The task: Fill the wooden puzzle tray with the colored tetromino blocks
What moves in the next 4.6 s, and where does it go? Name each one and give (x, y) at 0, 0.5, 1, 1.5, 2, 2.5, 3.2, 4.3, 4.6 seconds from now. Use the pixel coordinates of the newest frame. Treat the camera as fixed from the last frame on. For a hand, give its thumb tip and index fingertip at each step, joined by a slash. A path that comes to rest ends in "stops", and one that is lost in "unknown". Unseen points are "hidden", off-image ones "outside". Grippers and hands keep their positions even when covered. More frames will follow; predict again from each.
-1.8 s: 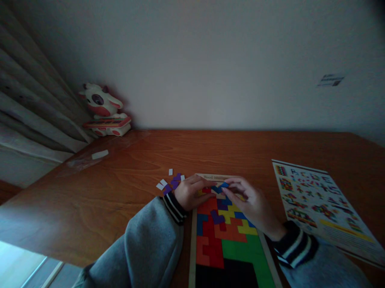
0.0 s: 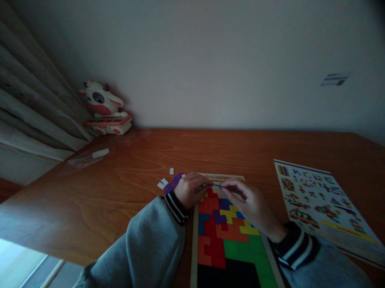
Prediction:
blue puzzle block: (217, 185) (214, 186) (214, 184) (208, 183) stops
purple puzzle block: (220, 218) (220, 218) (220, 218) (220, 218) (219, 217) (219, 205) (218, 190) (215, 194) (219, 196)
left hand: (211, 186)/(213, 184) (208, 186)/(213, 183) (210, 185)/(211, 184) (212, 189)/(213, 184) (211, 192)/(210, 189) (211, 193)/(211, 190) (215, 204)/(215, 202) (208, 199)/(210, 195) (176, 185)/(180, 171)
right hand: (225, 190)/(221, 186) (223, 193)/(216, 187) (223, 190)/(217, 183) (219, 198)/(212, 186) (218, 217)/(214, 203) (220, 207)/(216, 207) (221, 192)/(215, 185) (222, 193)/(217, 190) (231, 185)/(227, 181)

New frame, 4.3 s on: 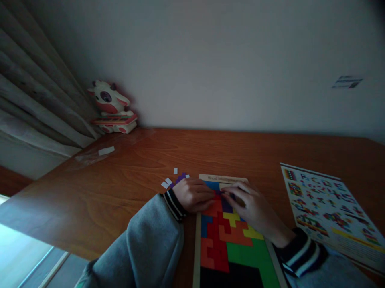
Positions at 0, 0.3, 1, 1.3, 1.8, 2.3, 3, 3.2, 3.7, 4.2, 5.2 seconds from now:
purple puzzle block: (178, 181) (178, 181) (182, 179) (188, 175) (231, 187) (245, 184) (240, 191) (240, 193) (243, 193) (243, 197) (244, 197)
left hand: (212, 200)/(214, 197) (179, 185)/(184, 171) (181, 182)/(187, 179) (190, 177)/(193, 170) (228, 187)/(229, 183) (225, 199)/(232, 197) (190, 179)/(193, 177) (189, 179)/(193, 177) (189, 178)/(193, 176) (189, 178)/(194, 176) (172, 194)/(178, 182)
right hand: (226, 195)/(221, 191) (236, 187)/(232, 183) (241, 183)/(237, 180) (248, 175)/(243, 171) (233, 189)/(228, 185) (245, 185)/(239, 182) (242, 194)/(237, 193) (240, 199)/(235, 196) (242, 194)/(241, 192) (244, 193)/(243, 192) (247, 184)/(245, 183)

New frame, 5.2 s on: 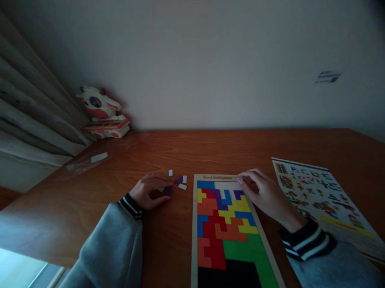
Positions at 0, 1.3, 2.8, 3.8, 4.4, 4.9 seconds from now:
purple puzzle block: (168, 190) (154, 170) (207, 162) (222, 179) hidden hidden
purple puzzle block: (179, 179) (176, 180) (244, 162) (229, 178) (236, 179) (239, 179)
left hand: (168, 197)/(173, 184) (155, 166)/(158, 164) (209, 167)/(202, 160) (220, 184)/(224, 171) (220, 186)/(225, 183) (222, 190)/(226, 189)
right hand: (241, 181)/(239, 180) (177, 185)/(179, 179) (247, 161)/(242, 167) (228, 179)/(222, 179) (232, 180)/(230, 181) (234, 181)/(236, 179)

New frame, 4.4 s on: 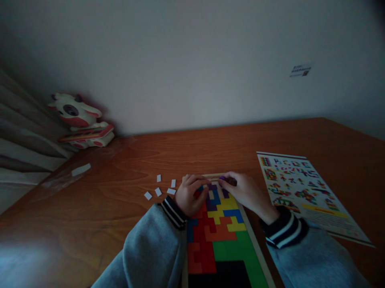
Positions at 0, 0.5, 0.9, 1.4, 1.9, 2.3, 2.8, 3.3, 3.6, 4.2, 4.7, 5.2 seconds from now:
left hand: (207, 188)/(212, 184) (209, 191)/(213, 190) (209, 191)/(215, 187) (207, 189)/(211, 187) (207, 189)/(212, 186) (206, 190)/(211, 187) (206, 190)/(211, 186) (206, 190)/(212, 186) (206, 190)/(211, 185) (207, 186)/(208, 175) (206, 186)/(209, 183) (206, 187)/(211, 180)
right hand: (219, 180)/(218, 181) (222, 180)/(224, 178) (224, 181)/(225, 176) (217, 185)/(216, 182) (215, 185)/(216, 184) (221, 183)/(218, 183) (218, 184)/(217, 182) (218, 182)/(217, 183) (217, 182)/(217, 185) (214, 180)/(213, 181) (219, 176)/(219, 177) (214, 184)/(210, 178)

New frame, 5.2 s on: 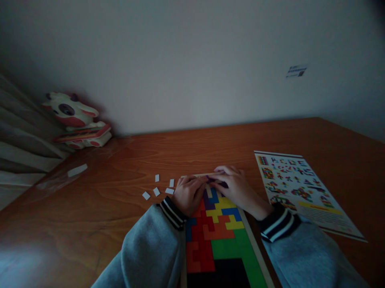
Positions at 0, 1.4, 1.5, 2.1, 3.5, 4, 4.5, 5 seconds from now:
purple puzzle block: (210, 179) (213, 178) (215, 177) (224, 186) (224, 185) (225, 188) (233, 180) (231, 177)
left hand: (204, 186)/(210, 179) (163, 200)/(168, 196) (159, 200)/(164, 195) (160, 198)/(166, 192) (168, 194)/(172, 189) (168, 196)/(172, 192) (169, 195)/(173, 191) (169, 192)/(173, 188)
right hand: (213, 183)/(209, 177) (212, 177)/(210, 180) (217, 176)/(212, 177) (226, 183)/(221, 183) (227, 181)/(225, 181) (227, 186)/(225, 185) (237, 177)/(232, 175) (231, 179)/(227, 173)

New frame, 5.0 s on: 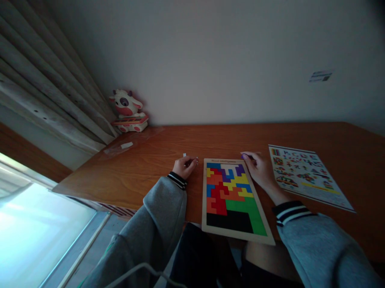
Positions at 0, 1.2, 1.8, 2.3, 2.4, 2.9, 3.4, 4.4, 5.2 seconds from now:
purple puzzle block: (244, 156) (235, 161) (233, 165) (234, 166) (233, 169) (235, 166) (235, 167) (234, 165) (231, 169)
left hand: (196, 161)/(198, 160) (203, 160)/(206, 160) (211, 156)/(213, 157) (198, 157)/(200, 156) (197, 158)/(199, 157) (196, 159)/(198, 159) (197, 160)/(199, 160) (193, 164)/(195, 161) (184, 169)/(188, 166)
right hand: (245, 156)/(241, 154) (239, 159)/(237, 158) (233, 161)/(232, 163) (234, 165)/(230, 165) (233, 169)/(228, 168) (239, 170)/(231, 157) (239, 170)/(231, 163) (232, 166)/(232, 163) (191, 169)/(188, 165)

